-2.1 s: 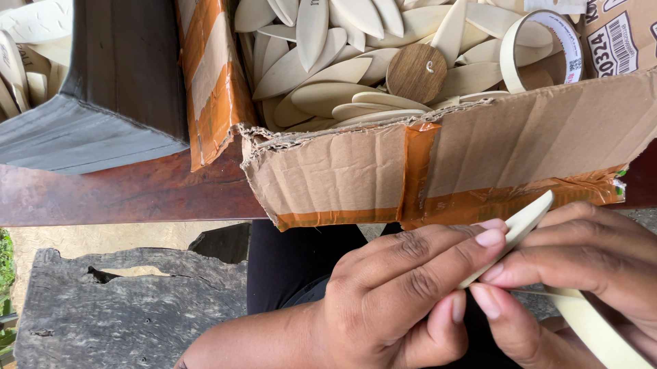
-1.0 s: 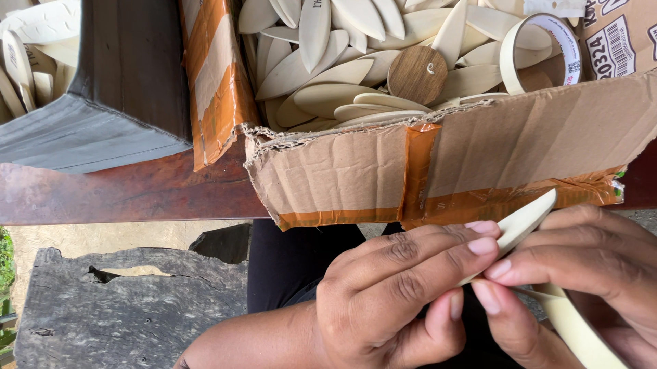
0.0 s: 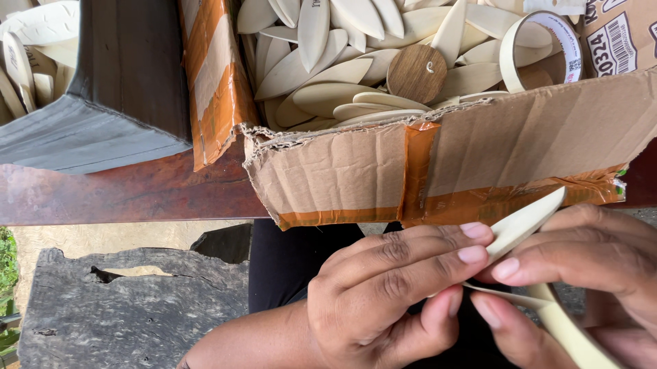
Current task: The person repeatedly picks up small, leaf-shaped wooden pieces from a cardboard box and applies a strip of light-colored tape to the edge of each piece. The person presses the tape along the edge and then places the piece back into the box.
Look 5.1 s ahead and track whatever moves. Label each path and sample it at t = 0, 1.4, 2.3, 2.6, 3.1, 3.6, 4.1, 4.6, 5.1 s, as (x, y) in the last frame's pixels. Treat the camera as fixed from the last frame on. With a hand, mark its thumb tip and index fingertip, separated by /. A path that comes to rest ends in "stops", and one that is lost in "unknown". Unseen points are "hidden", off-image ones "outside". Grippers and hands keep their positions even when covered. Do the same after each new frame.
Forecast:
leaf-shaped pale wooden piece: (498, 242) (494, 241) (502, 244) (504, 245) (506, 244) (506, 239) (479, 235) (512, 217) (473, 232)
roll of cream masking tape: (577, 332) (583, 329) (606, 334) (606, 330) (604, 331) (600, 323) (582, 317) (610, 294) (589, 321)
left hand: (459, 297)/(472, 255) (454, 307)/(464, 263) (462, 311)/(458, 280) (465, 315)/(459, 287) (465, 321)/(464, 289) (462, 310)/(462, 283) (452, 278)/(441, 264) (446, 266)/(479, 216) (453, 265)/(417, 251)
right hand: (481, 287)/(502, 260) (493, 281)/(534, 261) (515, 289)/(516, 274) (510, 281)/(519, 270) (510, 275)/(518, 264) (510, 268)/(536, 242) (480, 242)/(486, 211) (518, 230)/(529, 195) (468, 247)/(477, 208)

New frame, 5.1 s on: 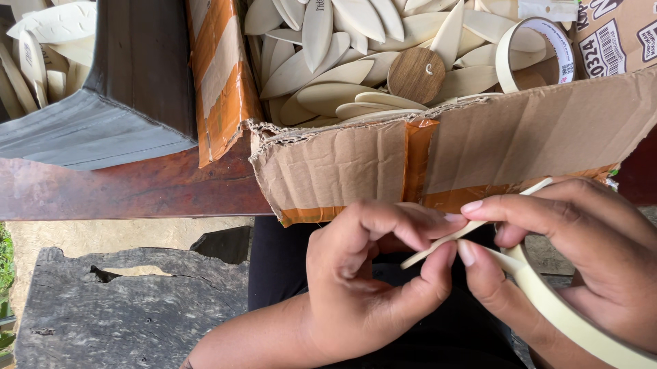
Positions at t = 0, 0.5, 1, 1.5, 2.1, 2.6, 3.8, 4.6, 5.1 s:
leaf-shaped pale wooden piece: (472, 227) (484, 232) (488, 233) (489, 235) (466, 232) (485, 221) (484, 233) (486, 235) (458, 249)
roll of cream masking tape: (583, 312) (602, 300) (601, 297) (601, 297) (592, 308) (611, 290) (614, 289) (613, 289) (600, 294)
left hand: (452, 258)/(419, 243) (450, 276)/(388, 301) (460, 285)/(396, 306) (461, 287)/(391, 314) (450, 261)/(386, 271) (428, 262)/(421, 258) (459, 264)/(465, 229) (463, 269)/(470, 231) (450, 265)/(454, 238)
right hand: (467, 242)/(476, 205) (494, 261)/(514, 247) (500, 252)/(521, 245) (500, 248)/(518, 243) (469, 240)/(475, 216) (500, 214)/(514, 195) (513, 236)/(533, 237) (514, 232)/(538, 236) (493, 237)/(526, 207)

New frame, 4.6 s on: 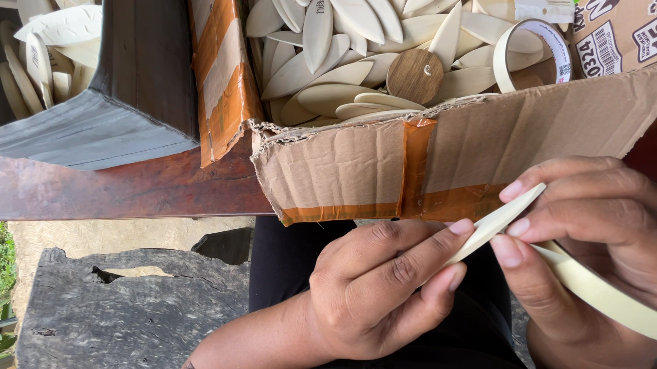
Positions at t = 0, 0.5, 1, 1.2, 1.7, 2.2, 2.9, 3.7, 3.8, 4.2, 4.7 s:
leaf-shaped pale wooden piece: (478, 235) (451, 248) (446, 247) (432, 241) (446, 246) (456, 254) (434, 242) (461, 241) (462, 244) (466, 247) (467, 249)
roll of cream masking tape: (602, 287) (589, 292) (595, 298) (592, 303) (596, 305) (600, 312) (593, 294) (606, 290) (605, 290) (603, 296) (603, 300)
left hand: (455, 268)/(462, 231) (442, 264)/(446, 237) (461, 265)/(450, 246) (449, 250)/(445, 239) (445, 262)/(427, 250) (449, 279)/(432, 263) (440, 254)/(435, 242) (453, 255)/(449, 227) (452, 255)/(451, 230) (455, 261)/(454, 236) (456, 264)/(456, 236)
right hand: (506, 232)/(530, 235) (486, 237)/(517, 207) (482, 237)/(515, 216) (471, 237)/(500, 219) (485, 253)/(497, 241) (493, 250)/(514, 245) (481, 223)/(494, 211) (493, 242)/(500, 233) (494, 241)/(503, 238) (496, 239)/(514, 246) (498, 246)/(519, 250)

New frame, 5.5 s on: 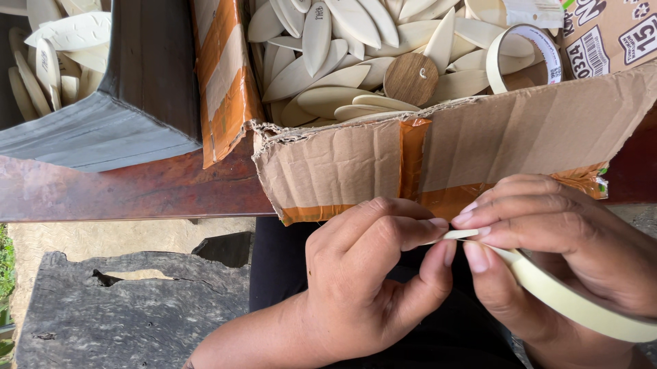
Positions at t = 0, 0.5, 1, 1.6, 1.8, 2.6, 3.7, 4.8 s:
leaf-shaped pale wooden piece: (452, 235) (454, 229) (456, 229) (422, 237) (422, 241) (420, 238) (409, 233) (405, 228)
roll of cream masking tape: (581, 295) (585, 287) (584, 286) (573, 282) (576, 284) (577, 279) (574, 265) (575, 273)
left hand: (450, 244)/(435, 233) (446, 241)/(439, 227) (445, 244)/(441, 230) (443, 244)/(423, 233) (446, 246)/(423, 238) (445, 244)/(423, 237) (442, 237)/(420, 236) (432, 226)/(436, 219)
right hand: (474, 244)/(482, 241) (480, 235)/(495, 235) (487, 233)/(505, 233) (459, 234)/(473, 234) (470, 241)/(478, 238) (471, 234)/(482, 231) (463, 225)/(464, 225) (454, 220)/(461, 221)

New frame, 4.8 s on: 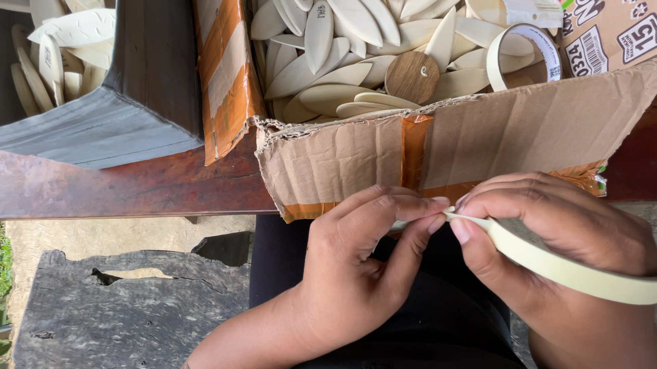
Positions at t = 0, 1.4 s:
left hand: (435, 220)/(439, 214) (442, 234)/(438, 225)

